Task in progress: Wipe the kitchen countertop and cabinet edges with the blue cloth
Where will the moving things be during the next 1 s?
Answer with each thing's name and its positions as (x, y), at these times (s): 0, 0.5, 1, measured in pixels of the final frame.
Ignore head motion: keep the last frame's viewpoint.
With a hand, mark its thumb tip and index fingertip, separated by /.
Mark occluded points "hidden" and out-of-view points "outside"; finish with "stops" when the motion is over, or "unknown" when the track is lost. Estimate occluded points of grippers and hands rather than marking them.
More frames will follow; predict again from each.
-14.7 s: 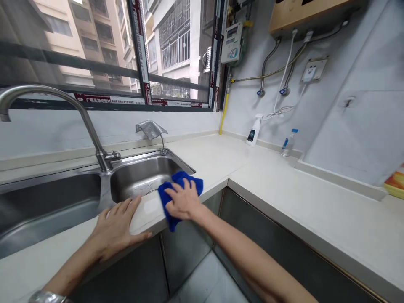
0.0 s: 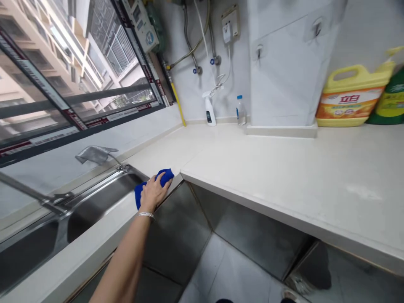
blue cloth: (153, 187) (180, 163) (237, 169)
left hand: (171, 178)/(165, 172) (196, 158)/(189, 155) (263, 170)/(260, 157)

